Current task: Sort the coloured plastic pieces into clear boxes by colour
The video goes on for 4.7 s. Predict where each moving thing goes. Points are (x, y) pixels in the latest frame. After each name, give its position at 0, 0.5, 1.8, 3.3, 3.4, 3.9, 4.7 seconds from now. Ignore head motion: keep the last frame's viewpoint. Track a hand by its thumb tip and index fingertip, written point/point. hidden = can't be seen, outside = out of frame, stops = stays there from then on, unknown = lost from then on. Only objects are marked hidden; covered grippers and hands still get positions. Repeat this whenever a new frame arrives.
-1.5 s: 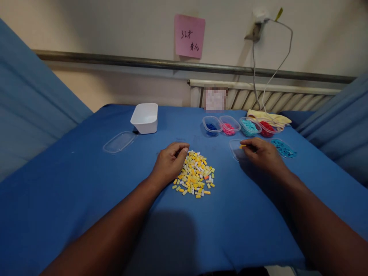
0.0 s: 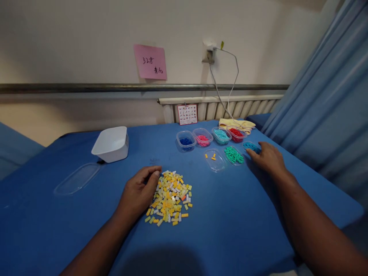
clear lid with teal pieces: (252, 148) (255, 155) stops
pile of yellow and white pieces: (170, 198) (170, 198) (170, 198) (170, 198) (170, 198) (170, 198) (179, 203)
small bunch of orange pieces: hidden hidden hidden hidden (174, 196) (172, 196) (212, 172)
left hand: (160, 173)/(162, 170) (160, 173)/(162, 170) (155, 174)/(161, 171) (157, 176)/(163, 172) (157, 176)/(163, 172) (157, 176)/(163, 173) (167, 208)/(178, 207)
right hand: (246, 150)/(254, 145) (231, 159)/(234, 150) (188, 186)/(185, 187) (183, 194)/(178, 196) (182, 195)/(177, 198) (184, 195)/(176, 196) (205, 174)/(201, 172)

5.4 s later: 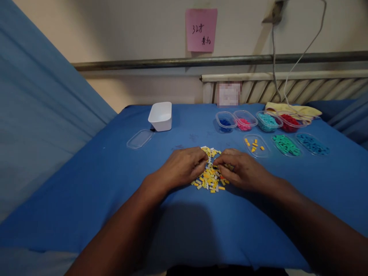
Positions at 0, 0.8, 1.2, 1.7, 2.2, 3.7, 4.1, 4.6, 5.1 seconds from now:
left hand: (204, 163)/(205, 165) (203, 167)/(205, 169) (204, 168)/(208, 173) (204, 164)/(209, 167) (206, 162)/(211, 163) (191, 155)/(194, 157) (207, 160)/(212, 156) (198, 152)/(201, 151) (201, 154)/(204, 154)
right hand: (219, 168)/(214, 169) (220, 169)/(213, 170) (219, 172)/(220, 180) (217, 172)/(217, 179) (215, 170)/(212, 172) (250, 143)/(245, 143) (221, 157)/(211, 149) (224, 156)/(218, 159) (223, 151)/(226, 160)

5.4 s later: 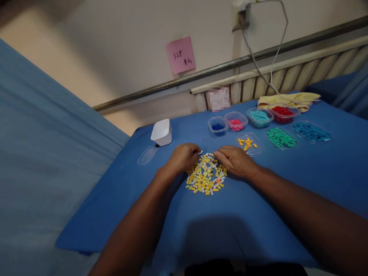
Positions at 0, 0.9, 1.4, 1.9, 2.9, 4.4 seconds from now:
left hand: (195, 155)/(200, 153) (204, 155)/(206, 156) (202, 155)/(204, 156) (208, 159)/(211, 163) (210, 157)/(211, 160) (191, 163)/(194, 165)
right hand: (215, 153)/(223, 163) (216, 153)/(226, 162) (216, 154)/(227, 163) (220, 154)/(230, 163) (227, 183)/(243, 188) (230, 175)/(249, 183)

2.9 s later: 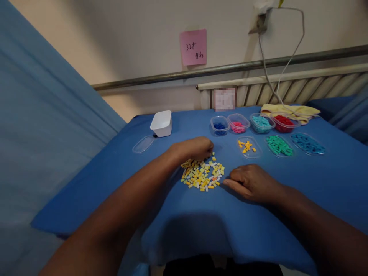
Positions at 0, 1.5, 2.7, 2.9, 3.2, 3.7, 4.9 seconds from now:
left hand: (207, 155)/(208, 158) (188, 158)/(190, 161) (178, 170)/(178, 174) (184, 172)/(186, 177) (184, 163)/(186, 168) (189, 162)/(191, 163) (194, 167)/(196, 170)
right hand: (222, 182)/(236, 189) (226, 174)/(243, 184) (227, 176)/(244, 185) (227, 176)/(244, 185) (227, 176)/(244, 186) (226, 175)/(243, 185) (227, 172)/(242, 183)

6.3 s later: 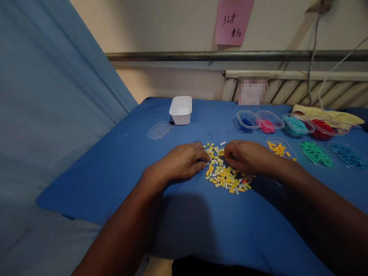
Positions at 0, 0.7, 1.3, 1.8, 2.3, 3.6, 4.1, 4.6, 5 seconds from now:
pile of yellow and white pieces: (227, 169) (225, 169) (226, 168) (226, 168) (236, 167) stops
small bunch of orange pieces: hidden hidden hidden hidden (254, 172) (253, 145) (281, 146) (278, 146) hidden
left hand: (205, 166)/(210, 167) (205, 175)/(214, 179) (208, 175)/(212, 176) (209, 174)/(211, 177) (207, 167)/(212, 169) (217, 148)/(224, 142) (205, 152)/(209, 152) (207, 154)/(208, 157) (205, 154)/(211, 153)
right hand: (230, 159)/(229, 161) (233, 169)/(231, 170) (235, 171)/(234, 172) (234, 172)/(232, 175) (234, 171)/(231, 171) (248, 148)/(246, 143) (281, 144)/(273, 139) unknown

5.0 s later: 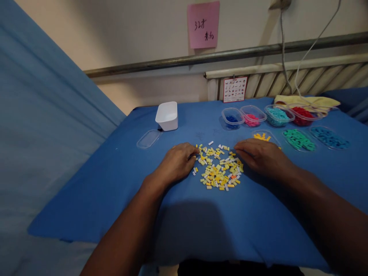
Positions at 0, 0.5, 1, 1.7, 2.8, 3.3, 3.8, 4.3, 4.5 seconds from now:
left hand: (194, 157)/(200, 155) (201, 159)/(202, 165) (196, 158)/(197, 160) (204, 162)/(209, 163) (223, 164)/(221, 155) (203, 151)/(204, 148) (198, 170)/(198, 171) (216, 180)/(219, 183) (213, 174)/(213, 177)
right hand: (239, 152)/(234, 153) (235, 155)/(231, 156) (233, 157)/(229, 157) (228, 162)/(223, 162) (222, 165)/(217, 169) (254, 139)/(249, 139) (270, 136)/(265, 136) (223, 176)/(223, 177) (223, 172)/(225, 176)

